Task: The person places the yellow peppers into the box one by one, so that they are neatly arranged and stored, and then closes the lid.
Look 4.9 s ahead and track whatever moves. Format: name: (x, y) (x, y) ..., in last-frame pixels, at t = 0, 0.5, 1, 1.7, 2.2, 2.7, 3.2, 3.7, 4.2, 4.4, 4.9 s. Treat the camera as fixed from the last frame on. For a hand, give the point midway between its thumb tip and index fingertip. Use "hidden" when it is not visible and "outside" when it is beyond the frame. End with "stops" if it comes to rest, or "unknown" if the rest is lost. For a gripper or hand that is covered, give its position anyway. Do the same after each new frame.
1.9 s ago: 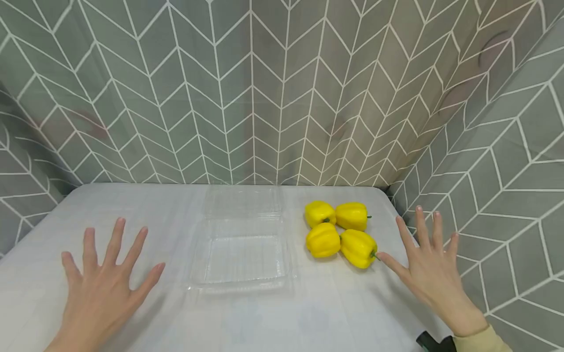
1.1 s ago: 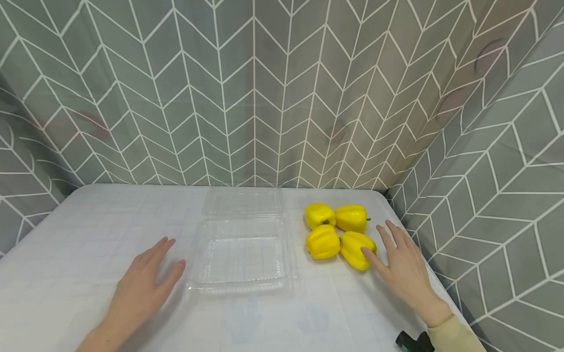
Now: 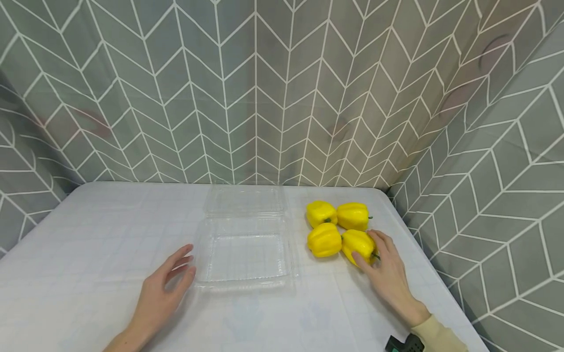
yellow bell pepper: (359, 247) (359, 247) (359, 248) (362, 244) (362, 243) (363, 241) (361, 237) (355, 234) (344, 234) (341, 234) (335, 233)
right hand: (361, 245) (362, 246) (364, 247) (368, 245) (369, 244) (369, 243) (368, 239) (362, 235) (351, 235) (348, 235) (342, 232)

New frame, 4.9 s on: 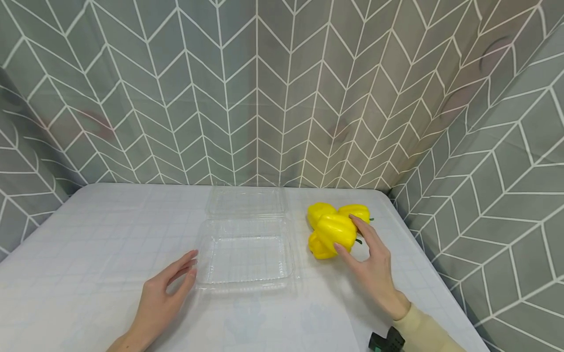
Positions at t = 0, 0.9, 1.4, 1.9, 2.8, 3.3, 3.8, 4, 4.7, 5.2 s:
yellow bell pepper: (336, 234) (322, 233) (313, 234) (303, 235) (288, 235) (279, 236) (271, 238) (268, 238) (264, 244) (264, 248)
right hand: (343, 233) (329, 234) (319, 235) (308, 236) (293, 236) (283, 237) (275, 237) (272, 237) (266, 242) (264, 245)

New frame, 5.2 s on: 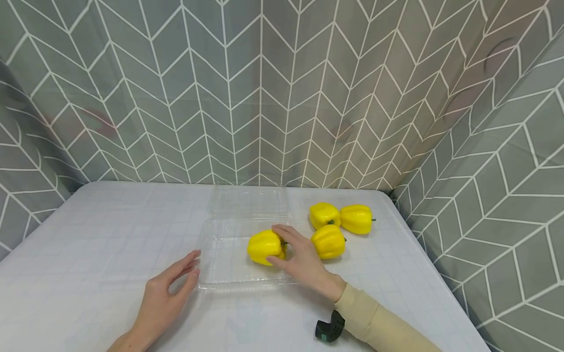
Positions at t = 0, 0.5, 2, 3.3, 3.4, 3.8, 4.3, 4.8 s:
right hand: (267, 245) (268, 244) (273, 238) (275, 234) (275, 234) (275, 233) (283, 231) (295, 233)

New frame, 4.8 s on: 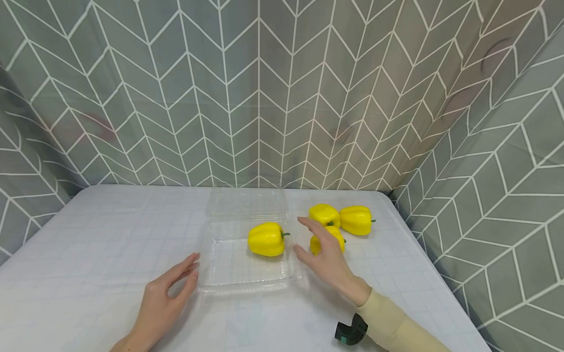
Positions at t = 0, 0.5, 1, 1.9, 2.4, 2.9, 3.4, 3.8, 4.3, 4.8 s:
right hand: (294, 234) (306, 235) (318, 238) (331, 238) stops

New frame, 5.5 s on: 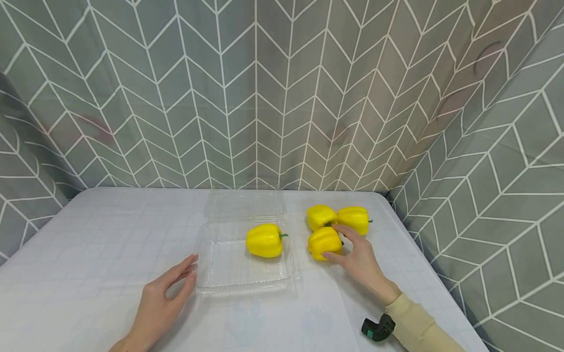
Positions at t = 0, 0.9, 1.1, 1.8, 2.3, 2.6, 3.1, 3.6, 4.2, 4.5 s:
yellow bell pepper: (325, 244) (324, 245) (324, 244) (323, 244) (322, 240) (321, 238) (319, 232) (313, 229) (305, 226) (298, 227)
right hand: (328, 243) (328, 244) (328, 244) (327, 243) (325, 240) (325, 237) (324, 232) (318, 228) (308, 226) (301, 225)

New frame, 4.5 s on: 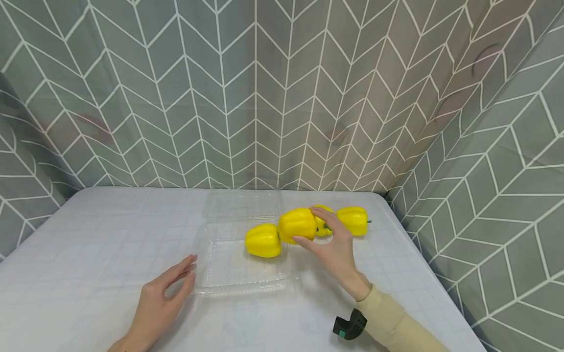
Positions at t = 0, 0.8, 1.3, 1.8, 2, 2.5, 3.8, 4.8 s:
yellow bell pepper: (297, 227) (278, 230) (264, 233) (249, 235) (242, 236) (228, 240) (218, 251) (221, 248)
right hand: (300, 226) (279, 229) (266, 232) (250, 234) (242, 235) (228, 237) (217, 247) (221, 245)

